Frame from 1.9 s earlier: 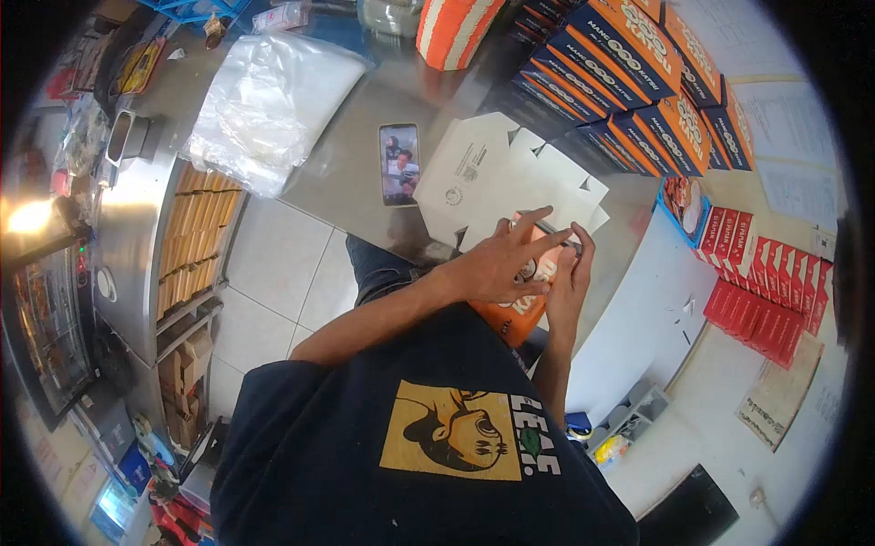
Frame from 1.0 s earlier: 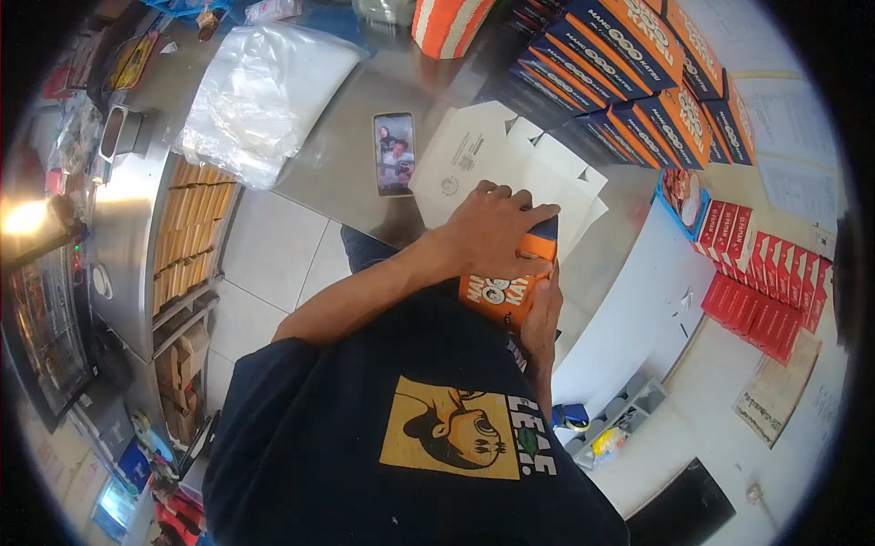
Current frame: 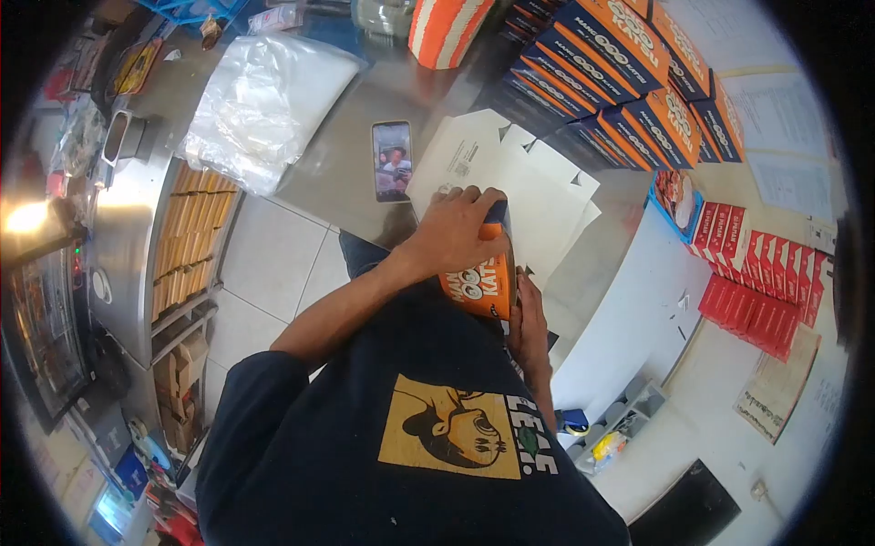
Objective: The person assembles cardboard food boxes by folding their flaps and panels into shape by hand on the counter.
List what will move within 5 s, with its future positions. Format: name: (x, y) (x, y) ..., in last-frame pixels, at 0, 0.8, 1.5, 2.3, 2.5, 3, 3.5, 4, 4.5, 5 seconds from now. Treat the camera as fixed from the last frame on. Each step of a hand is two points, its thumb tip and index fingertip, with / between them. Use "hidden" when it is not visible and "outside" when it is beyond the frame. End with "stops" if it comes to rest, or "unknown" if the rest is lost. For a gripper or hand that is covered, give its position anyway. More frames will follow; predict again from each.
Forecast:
orange and navy Mang Katsu cardboard box: (479, 266) (493, 293) (486, 297) (521, 337) (513, 368) (714, 144) (686, 123) stops
orange and navy Mang Katsu cardboard box: (506, 184) (506, 184) (506, 184) (506, 184) (506, 184) (506, 184) (497, 182) (493, 181) (479, 181) (479, 178)
left hand: (498, 240)/(496, 199) (499, 261)/(498, 245) (493, 270)/(494, 254) (576, 268)/(579, 295) (575, 281)/(577, 308) (529, 177)/(533, 198) (505, 279)/(522, 254) (516, 255)/(514, 248) (539, 223)/(522, 220) (550, 244)/(535, 236)
right hand: (517, 301)/(521, 274) (547, 295)/(532, 275) (532, 299)/(528, 281) (574, 378)/(546, 309) (558, 393)/(503, 320) (700, 181)/(742, 124) (690, 147)/(730, 125) (521, 295)/(536, 267) (545, 272)/(556, 255) (539, 245)/(546, 243)

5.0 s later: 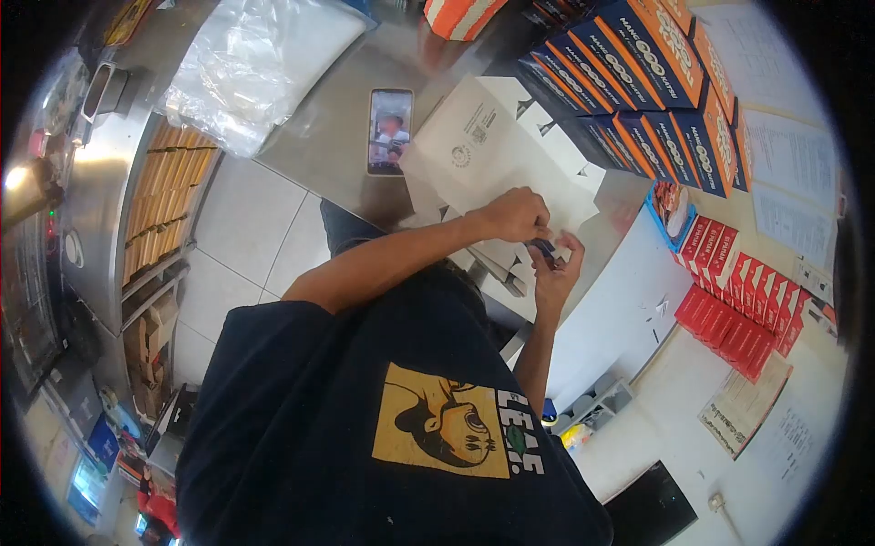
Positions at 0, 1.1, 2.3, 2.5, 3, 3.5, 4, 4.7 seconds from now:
orange and navy Mang Katsu cardboard box: (499, 171) (562, 213) (516, 202) (509, 196) (506, 186) (548, 185) (504, 189) (513, 188)
left hand: (549, 241)/(534, 230) (552, 234)/(579, 229) (585, 201)/(571, 191) (574, 189)/(564, 181) (568, 215)/(563, 201) (530, 248)/(542, 232) (540, 231)/(537, 226) (591, 205)/(576, 183)
right hand: (538, 241)/(545, 240) (552, 269)/(556, 278) (561, 244)/(574, 226) (563, 244)/(572, 222) (588, 222)/(586, 204) (580, 220)/(568, 233) (556, 225)/(545, 238) (560, 203)/(561, 185)

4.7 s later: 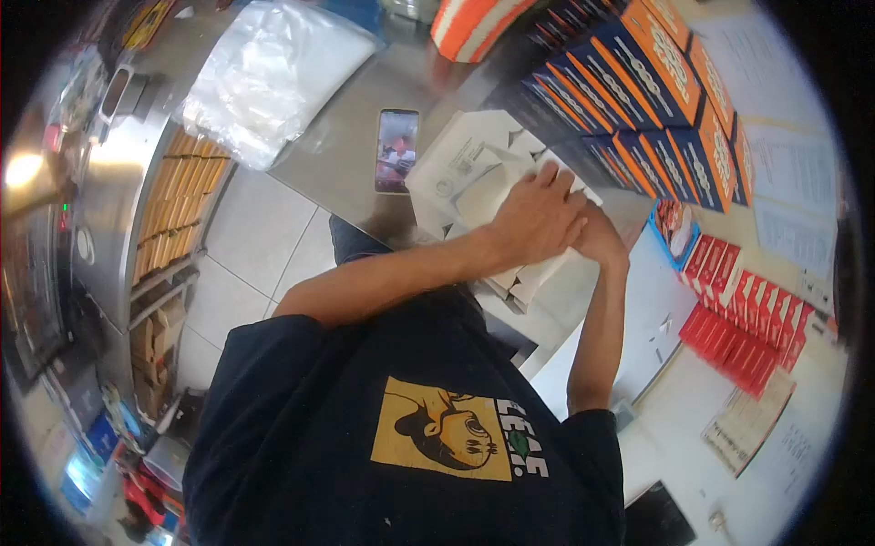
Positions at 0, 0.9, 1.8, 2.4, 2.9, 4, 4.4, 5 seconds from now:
orange and navy Mang Katsu cardboard box: (513, 207) (533, 223) (533, 221) (558, 221) (563, 222) (492, 283) (493, 285) (517, 270)
left hand: (584, 224)/(571, 203) (533, 207)/(537, 185) (500, 211)/(496, 167) (530, 236)/(520, 149) (505, 217)/(497, 160) (521, 300)/(546, 243) (520, 306)/(544, 249) (525, 278)/(518, 199)
right hand: (558, 222)/(559, 205) (575, 248)/(577, 239) (559, 246)/(566, 242) (584, 265)/(591, 245) (599, 268)/(603, 248) (538, 279)/(546, 250) (548, 275)/(543, 252) (578, 254)/(577, 241)

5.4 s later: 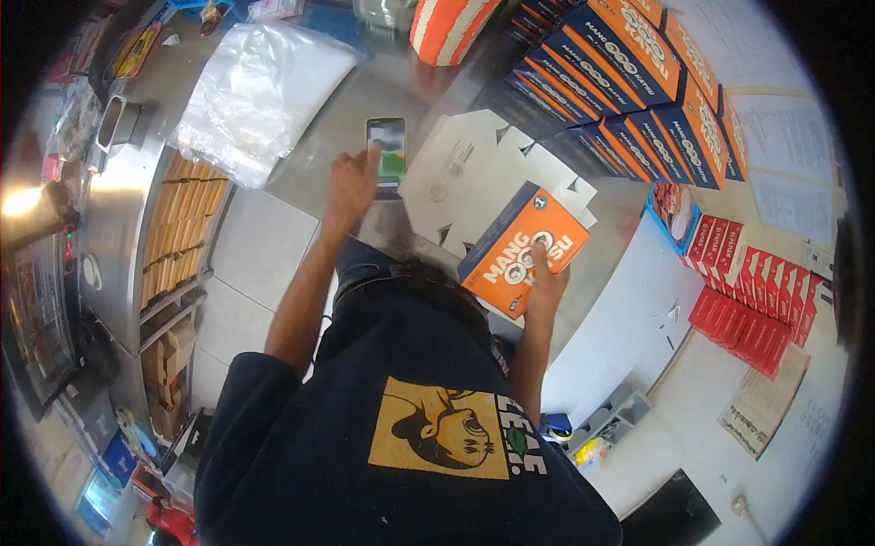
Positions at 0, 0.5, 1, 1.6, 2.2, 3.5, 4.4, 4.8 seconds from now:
orange and navy Mang Katsu cardboard box: (524, 253) (534, 244) (523, 256) (704, 42) (673, 21) stops
orange and navy Mang Katsu cardboard box: (488, 184) (488, 184) (488, 184) (488, 184) (489, 191) (487, 191) (498, 197) (535, 194)
left hand: (378, 149)/(367, 150) (512, 259)/(506, 196) (510, 273)/(530, 212) (487, 285)/(509, 258) (489, 283)/(502, 265) (534, 236)/(525, 237) (500, 218)/(509, 209) (527, 239)/(553, 214)
right hand: (536, 243)/(547, 231) (549, 233)/(563, 222) (578, 253)/(594, 238) (767, 89)/(743, 78) (708, 123)/(703, 112) (542, 265)/(549, 268) (563, 258)/(570, 272) (540, 261)/(554, 272)

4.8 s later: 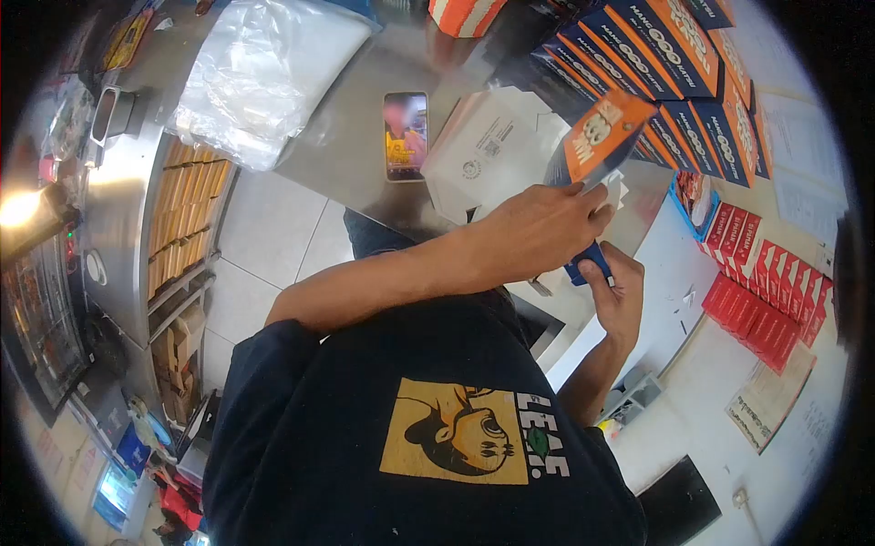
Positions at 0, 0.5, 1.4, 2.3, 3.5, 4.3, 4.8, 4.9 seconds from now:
orange and navy Mang Katsu cardboard box: (588, 191) (581, 212) (549, 177) (562, 186) (558, 193) (536, 201) (534, 238) (536, 230)
left hand: (571, 234)/(598, 209) (537, 273)/(538, 223) (608, 205)/(590, 205) (598, 245)/(590, 231) (572, 229)/(567, 226) (582, 162)/(554, 133) (568, 214)/(556, 200) (560, 206)/(556, 195)
right hand: (579, 256)/(592, 267) (621, 226)/(634, 225) (580, 244)/(594, 220) (617, 215)/(619, 201) (580, 232)/(575, 238) (581, 197)/(591, 191) (591, 224)/(610, 230) (602, 222)/(613, 225)

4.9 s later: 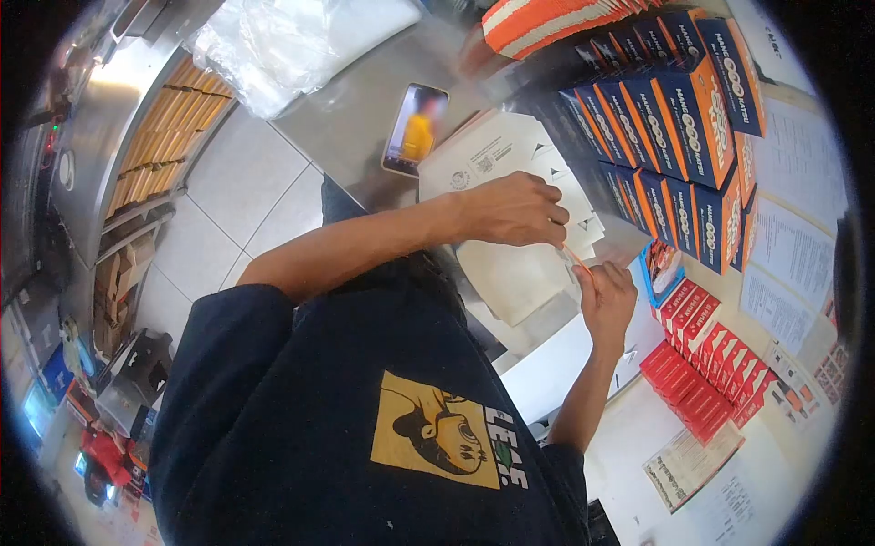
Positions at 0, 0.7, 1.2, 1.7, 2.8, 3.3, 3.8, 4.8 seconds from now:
orange and navy Mang Katsu cardboard box: (522, 259) (532, 241) (538, 240) (546, 223) (547, 258) (543, 254) (480, 303) (493, 318)
left hand: (546, 243)/(546, 232) (524, 228)/(523, 192) (509, 228)/(518, 186) (527, 206)/(510, 164) (531, 258)/(539, 191) (518, 246)/(512, 175) (541, 273)/(563, 236) (547, 299)/(553, 271)
right hand: (579, 268)/(587, 273) (549, 273)/(550, 264) (553, 270)/(559, 259) (568, 266)/(571, 254) (565, 280)/(572, 267) (559, 274)/(571, 263) (514, 299)/(538, 256) (536, 308)/(559, 282)

